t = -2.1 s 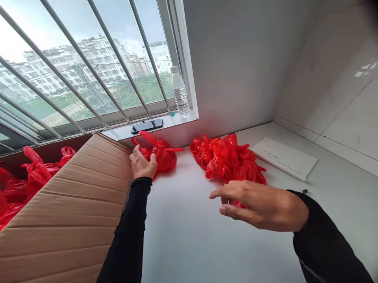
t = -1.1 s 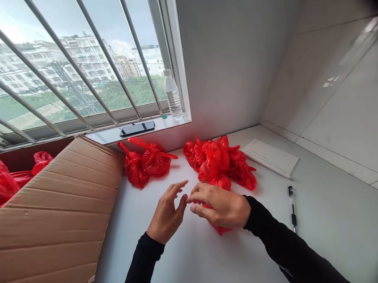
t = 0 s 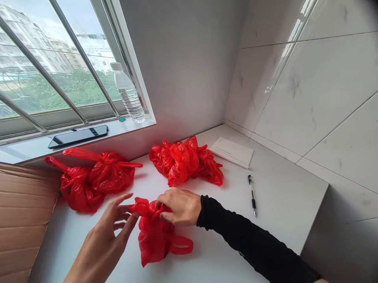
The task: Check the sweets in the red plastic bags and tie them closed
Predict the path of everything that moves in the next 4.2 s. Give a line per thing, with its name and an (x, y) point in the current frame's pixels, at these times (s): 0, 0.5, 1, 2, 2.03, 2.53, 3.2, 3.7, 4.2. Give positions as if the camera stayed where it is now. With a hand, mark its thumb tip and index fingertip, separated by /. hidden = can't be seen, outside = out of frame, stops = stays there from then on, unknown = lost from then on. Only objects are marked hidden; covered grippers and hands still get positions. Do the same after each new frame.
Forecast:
red plastic bag of sweets: (155, 234) (157, 236) (161, 235) (153, 233) (153, 234) (141, 234) (136, 231) (135, 235) (141, 228)
left hand: (140, 211)/(133, 198) (141, 226)/(136, 238) (156, 228)/(159, 218) (146, 224)/(153, 215) (144, 222)/(151, 216) (132, 214)/(133, 214) (107, 218)/(109, 224) (108, 222)/(105, 210) (102, 237)/(108, 218)
right hand: (161, 218)/(158, 211) (168, 207)/(164, 204) (171, 205)/(171, 209) (167, 207)/(168, 207) (168, 206)/(168, 206) (163, 206)/(162, 199) (173, 198)/(172, 194) (165, 195)/(168, 187) (174, 177)/(174, 179)

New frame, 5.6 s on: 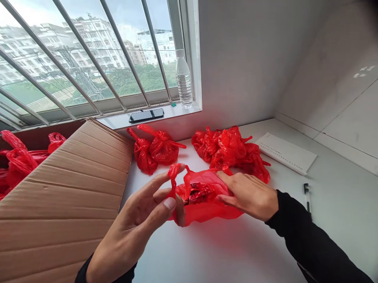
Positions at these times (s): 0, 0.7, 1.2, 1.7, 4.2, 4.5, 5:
red plastic bag of sweets: (204, 198) (202, 211) (192, 208) (190, 215) (173, 210) (171, 208) (183, 215)
left hand: (172, 198)/(178, 170) (189, 201)/(179, 168) (162, 189)/(161, 174) (170, 196)/(164, 175) (154, 203)/(157, 182) (151, 198)/(161, 183) (163, 199)/(165, 186)
right hand: (218, 195)/(217, 182) (204, 193)/(204, 194) (212, 159)/(209, 150) (192, 200)/(189, 205) (210, 146)/(205, 141) (196, 141)/(194, 139) (197, 200)/(193, 199)

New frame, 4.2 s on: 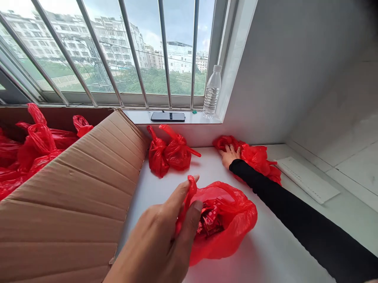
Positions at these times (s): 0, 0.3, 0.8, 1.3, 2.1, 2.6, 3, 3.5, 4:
red plastic bag of sweets: (217, 222) (215, 219) (219, 229) (227, 233) (225, 228) (226, 225) (234, 223) (228, 228) (228, 229)
left hand: (197, 210)/(194, 187) (195, 203)/(197, 188) (209, 207)/(202, 192) (214, 224)/(217, 186) (212, 217)/(214, 186) (215, 219)/(217, 189) stops
right hand: (224, 158)/(219, 152) (218, 151)/(214, 149) (226, 214)/(221, 212) (210, 236)/(203, 229) (215, 211)/(207, 205) (211, 208)/(211, 207) unknown

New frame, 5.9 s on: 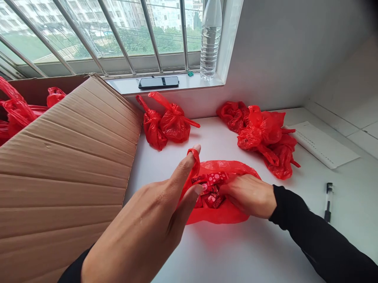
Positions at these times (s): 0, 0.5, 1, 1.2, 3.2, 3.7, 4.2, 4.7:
red plastic bag of sweets: (219, 193) (220, 191) (218, 187) (220, 186) (214, 184) (215, 197) hidden (286, 255)
left hand: (198, 189)/(204, 155) (201, 189)/(208, 160) (201, 193)/(208, 161) (203, 193)/(209, 164) (174, 162)/(187, 141) (174, 160)/(183, 158) (194, 177)/(207, 186) (263, 212)/(245, 202)

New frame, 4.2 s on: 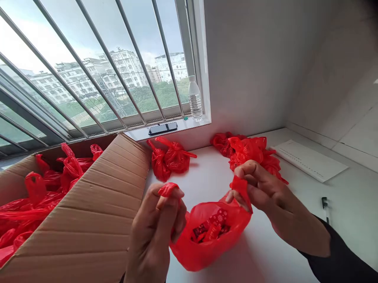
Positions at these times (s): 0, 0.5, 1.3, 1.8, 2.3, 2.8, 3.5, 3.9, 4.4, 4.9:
red plastic bag of sweets: (210, 234) (228, 239) (222, 232) (210, 235) (219, 231) (221, 231) (207, 221) (198, 213) (190, 222) (194, 210)
left hand: (176, 196)/(183, 201) (215, 214)/(213, 212) (229, 225)/(232, 238) (212, 200)/(223, 220) (213, 230)/(226, 217) (202, 215)/(210, 208) (185, 194)/(194, 186) (172, 185)/(176, 197) (143, 174)/(149, 178) (141, 178)/(147, 180)
right hand: (245, 185)/(240, 192) (220, 213)/(221, 217) (227, 223)/(213, 206) (225, 225)/(226, 228) (214, 193)/(204, 200) (216, 199)/(213, 203) (216, 193)/(214, 197) (216, 197)/(214, 203) (220, 200)/(218, 206) (234, 201)/(235, 209)

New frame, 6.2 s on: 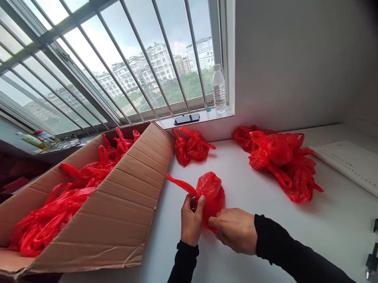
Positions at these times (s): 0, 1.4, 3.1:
red plastic bag of sweets: (210, 198) (222, 222) hidden
left hand: (202, 195)/(203, 196) (218, 214)/(220, 211) unknown
right hand: (221, 235)/(218, 235) (212, 192)/(210, 191) (208, 194)/(209, 197)

